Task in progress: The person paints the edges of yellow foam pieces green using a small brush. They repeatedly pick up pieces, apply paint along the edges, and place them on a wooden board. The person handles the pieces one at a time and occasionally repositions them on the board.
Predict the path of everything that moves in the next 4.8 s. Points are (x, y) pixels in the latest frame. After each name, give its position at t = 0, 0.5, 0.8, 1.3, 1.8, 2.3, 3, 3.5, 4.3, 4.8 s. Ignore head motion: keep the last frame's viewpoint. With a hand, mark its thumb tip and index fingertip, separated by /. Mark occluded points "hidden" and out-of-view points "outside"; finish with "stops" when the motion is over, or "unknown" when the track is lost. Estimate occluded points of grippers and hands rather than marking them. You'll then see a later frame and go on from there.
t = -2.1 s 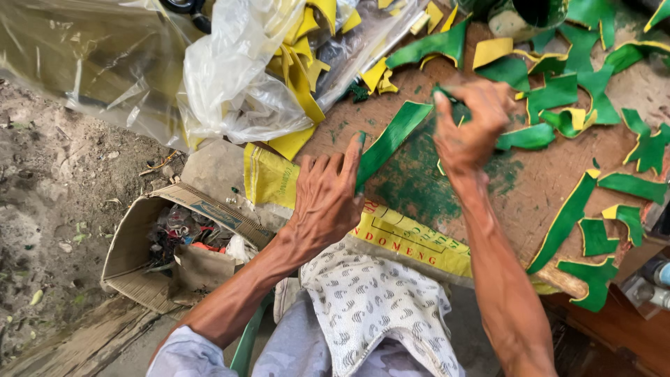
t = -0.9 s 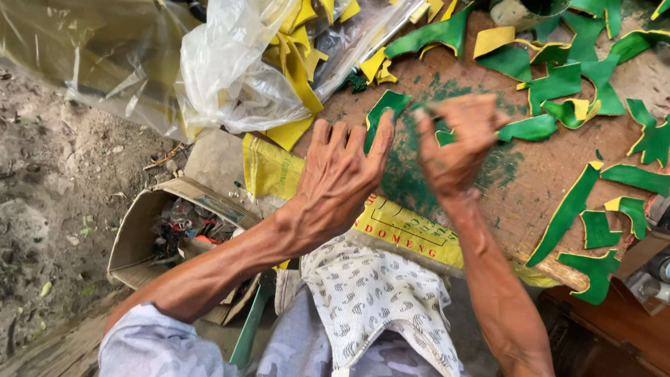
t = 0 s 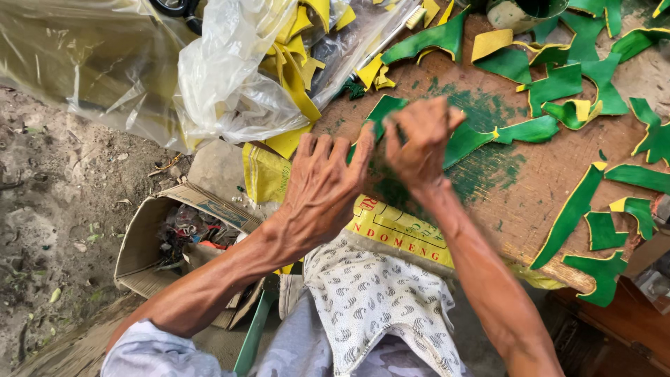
long forked green foam strip: (379, 118) (376, 126) (377, 118) (384, 119) (406, 133) (406, 135) (408, 130) (404, 128) (405, 118) (407, 127)
small green-stained paint applicator: (394, 121) (410, 119) (401, 126) (432, 87) (421, 146) (452, 159) (422, 134) (403, 138) (374, 144) (466, 104)
left hand: (347, 181)/(366, 121) (339, 178)/(356, 121) (372, 179)/(389, 115) (362, 174)/(386, 118) (370, 183)/(390, 135) (351, 164)/(364, 119) (353, 148)/(367, 126) (350, 146)/(365, 122) (351, 144)/(365, 102) (345, 143)/(360, 108)
right hand: (386, 113)/(397, 116) (397, 118)/(406, 114) (388, 127)/(400, 127) (422, 79)/(430, 77) (418, 149)/(424, 146) (446, 162)/(453, 157) (408, 132)/(416, 140) (390, 157)/(397, 164) (382, 136)/(386, 135) (457, 108)/(464, 105)

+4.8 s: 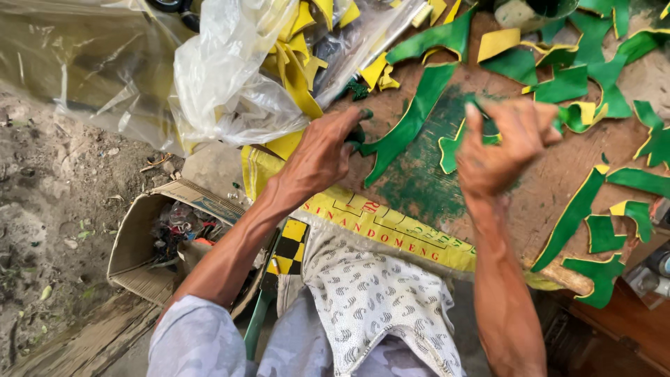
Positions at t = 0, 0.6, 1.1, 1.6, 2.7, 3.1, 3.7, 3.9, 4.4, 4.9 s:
long forked green foam strip: (409, 124) (407, 125) (498, 135) outside outside outside (658, 123) stops
small notched green foam piece: (453, 149) (453, 149) (453, 149) (453, 149) (453, 149) (453, 149) (467, 160) (438, 169) (443, 172) (404, 166)
small green-stained paint applicator: (472, 102) (462, 146) (573, 217) (610, 262) (608, 264) (605, 263) (598, 261) (557, 235) (494, 187) (471, 193)
left hand: (346, 143)/(361, 107) (381, 177)/(389, 121) (458, 163)/(454, 89) (669, 155)/outside (627, 131)/outside (626, 127)/outside (489, 177)/(529, 137) (424, 196)/(470, 151) (420, 207)/(443, 158) (384, 213)/(387, 185)
right hand: (462, 106)/(470, 103) (458, 153)/(467, 148) (565, 220)/(575, 221) (604, 264)/(613, 266) (604, 264)/(611, 266) (599, 264)/(608, 266) (596, 261)/(600, 264) (556, 237)/(565, 235) (491, 190)/(499, 187) (467, 196)/(476, 192)

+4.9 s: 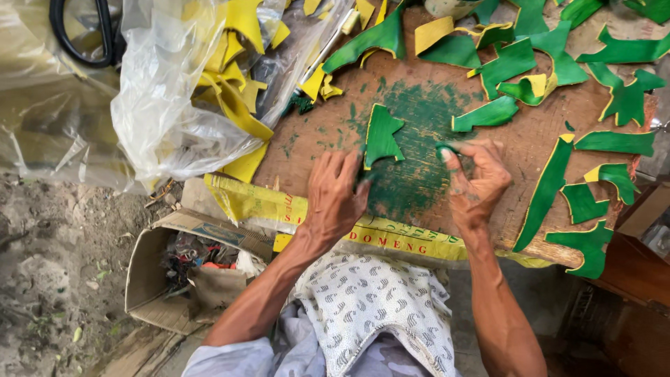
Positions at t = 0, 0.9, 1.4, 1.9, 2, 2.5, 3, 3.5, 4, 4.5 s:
small notched green foam piece: (381, 136) (340, 143) (339, 142) (334, 139) (332, 134) (346, 140) (341, 140) (337, 151) (325, 154) (330, 153)
small green-stained paint applicator: (444, 148) (365, 154) (366, 145) (373, 147) (371, 145) (405, 113) (385, 139) (397, 125) (397, 128) (403, 138)
left hand: (366, 182)/(361, 154) (348, 170)/(332, 132) (350, 170)/(330, 133) (357, 174)/(343, 139) (359, 174)/(345, 139) (357, 171)/(345, 147) (358, 170)/(346, 146) (356, 171)/(344, 155) (355, 172)/(344, 154) (356, 171)/(343, 161)
right hand: (440, 152)/(449, 146) (367, 159)/(368, 152) (366, 153)/(367, 150) (376, 146)/(378, 142) (374, 149)/(375, 145) (399, 115)/(404, 111) (379, 134)/(384, 133) (385, 138)/(394, 138) (389, 144)/(392, 144) (396, 149)/(398, 146)

